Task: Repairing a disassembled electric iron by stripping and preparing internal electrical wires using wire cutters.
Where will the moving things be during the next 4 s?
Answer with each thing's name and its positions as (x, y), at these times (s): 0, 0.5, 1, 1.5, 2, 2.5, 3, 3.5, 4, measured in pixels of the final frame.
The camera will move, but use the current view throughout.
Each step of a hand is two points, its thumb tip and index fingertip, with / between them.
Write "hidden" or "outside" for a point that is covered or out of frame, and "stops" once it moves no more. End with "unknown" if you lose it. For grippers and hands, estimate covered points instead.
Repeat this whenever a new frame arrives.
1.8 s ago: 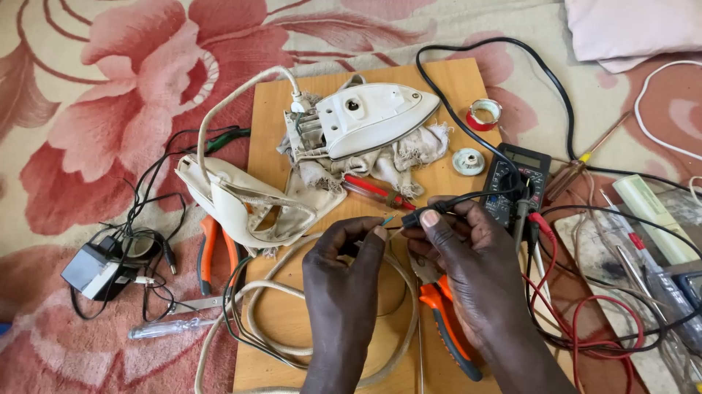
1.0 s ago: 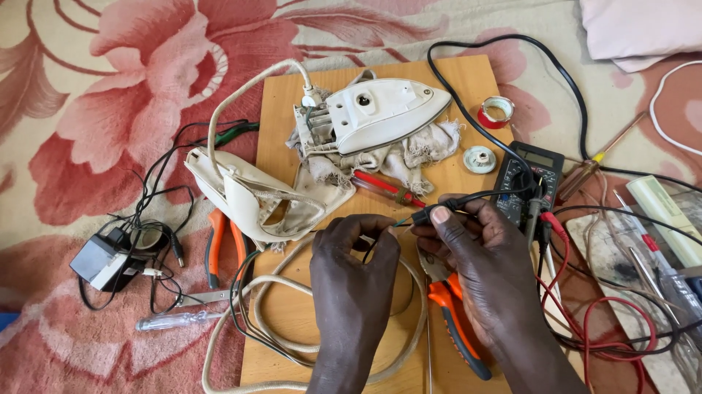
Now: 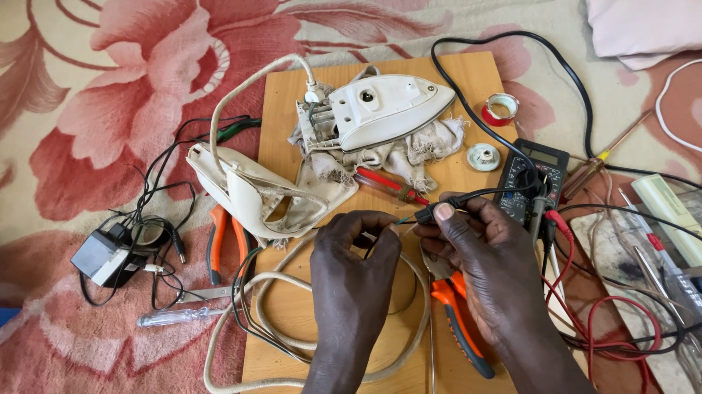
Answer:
black power cord with connector: (432, 211) (431, 212) (428, 213) (426, 215) (418, 219) (412, 222) stops
left hand: (389, 233)/(397, 228) (390, 234)/(398, 231) (397, 226)/(399, 226) (400, 225)/(400, 224) (412, 245)/(416, 207) (418, 236)/(416, 211) (419, 229)/(416, 211) (417, 228)/(411, 213) (415, 228)/(410, 214)
right hand: (442, 210)/(441, 211) (441, 211)/(440, 211) (438, 213)/(440, 210) (437, 212)/(444, 212) (435, 214)/(439, 212) (436, 217)/(433, 218) (432, 217)/(426, 224) stops

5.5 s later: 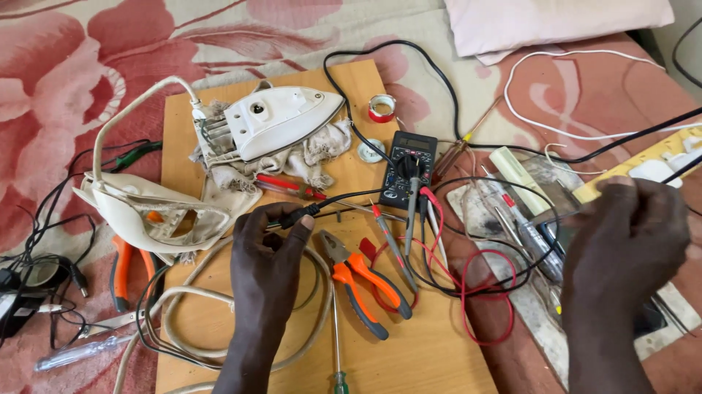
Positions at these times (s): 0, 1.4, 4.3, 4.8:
right hand: (624, 196)/(603, 194) (642, 195)/(640, 170) unknown

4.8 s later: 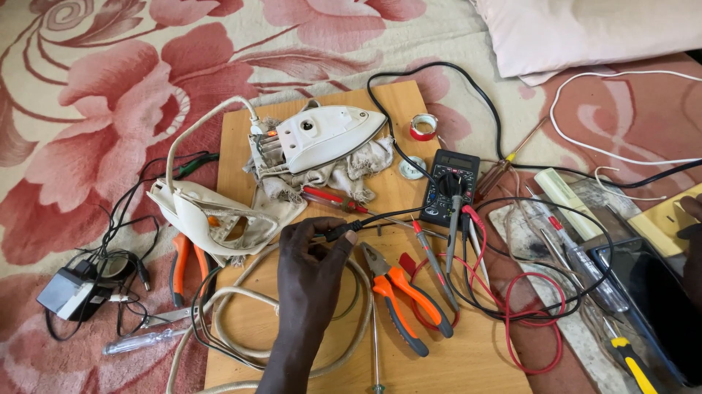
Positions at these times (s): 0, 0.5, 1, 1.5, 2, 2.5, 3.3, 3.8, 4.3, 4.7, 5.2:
black power cord with connector: (344, 229) (344, 230) (341, 230) (342, 231) (343, 230) (342, 230) (343, 222) (333, 224) (343, 226) (348, 225) (361, 237)
left hand: (351, 234)/(345, 228) (349, 235)/(344, 229) (348, 235)/(341, 228) (347, 237)/(340, 228) (348, 237)/(341, 229) (348, 237)/(341, 230) (349, 229)/(342, 220) (342, 231)/(338, 220) (307, 225)/(317, 216) (312, 230)/(320, 216) (315, 231)/(317, 220)

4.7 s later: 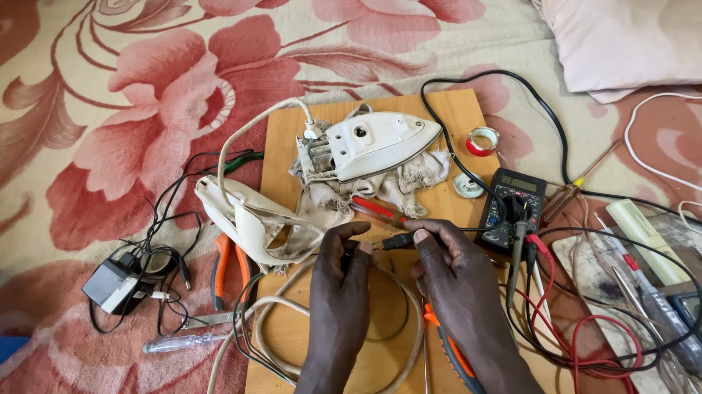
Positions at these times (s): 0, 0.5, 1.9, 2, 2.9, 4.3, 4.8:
black power cord with connector: (399, 241) (411, 255) (401, 246) stops
right hand: (419, 235)/(403, 223) (427, 235)/(412, 241) (427, 108)/(436, 120) (419, 113)/(426, 121) (397, 113)/(421, 119) (410, 125)/(407, 128) (433, 148)/(452, 154)

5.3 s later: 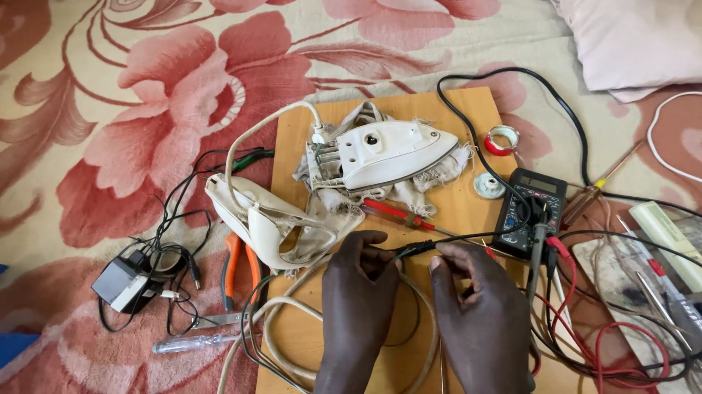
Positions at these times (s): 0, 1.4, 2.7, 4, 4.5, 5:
left hand: (394, 262)/(387, 241) (392, 245)/(386, 229) (413, 255)/(408, 243) (385, 237)/(381, 220) (386, 252)/(385, 260) (369, 238)/(369, 256)
right hand: (438, 264)/(441, 246) (444, 249)/(439, 249) (425, 251)/(414, 258) (453, 242)/(449, 234) (473, 234)/(474, 222) (487, 231)/(487, 219)

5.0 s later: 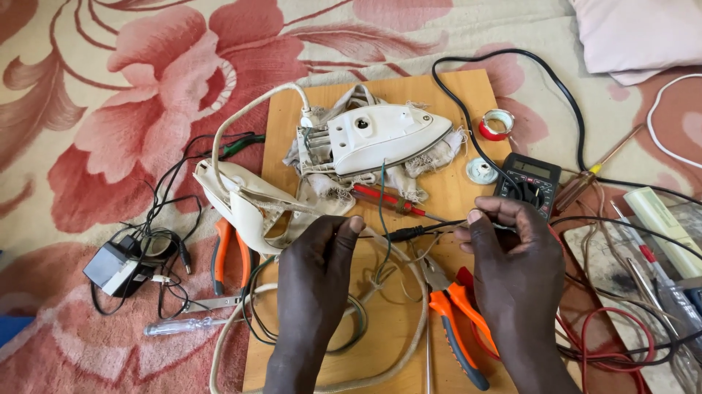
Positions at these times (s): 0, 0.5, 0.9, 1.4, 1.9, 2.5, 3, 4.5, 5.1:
left hand: (358, 222)/(358, 240) (418, 278)/(394, 252) (393, 258)/(384, 259) (376, 234)/(383, 232) (390, 239)/(383, 256) (406, 263)/(408, 268) (409, 266)/(405, 279) (393, 254)/(394, 255) (397, 259)/(397, 264)
right hand: (477, 215)/(478, 203) (483, 208)/(486, 195) (472, 215)/(477, 196) (405, 250)/(401, 255) (403, 255)/(383, 250) (407, 244)/(404, 238) (414, 245)/(413, 239) (419, 240)/(416, 221) (438, 234)/(442, 228)

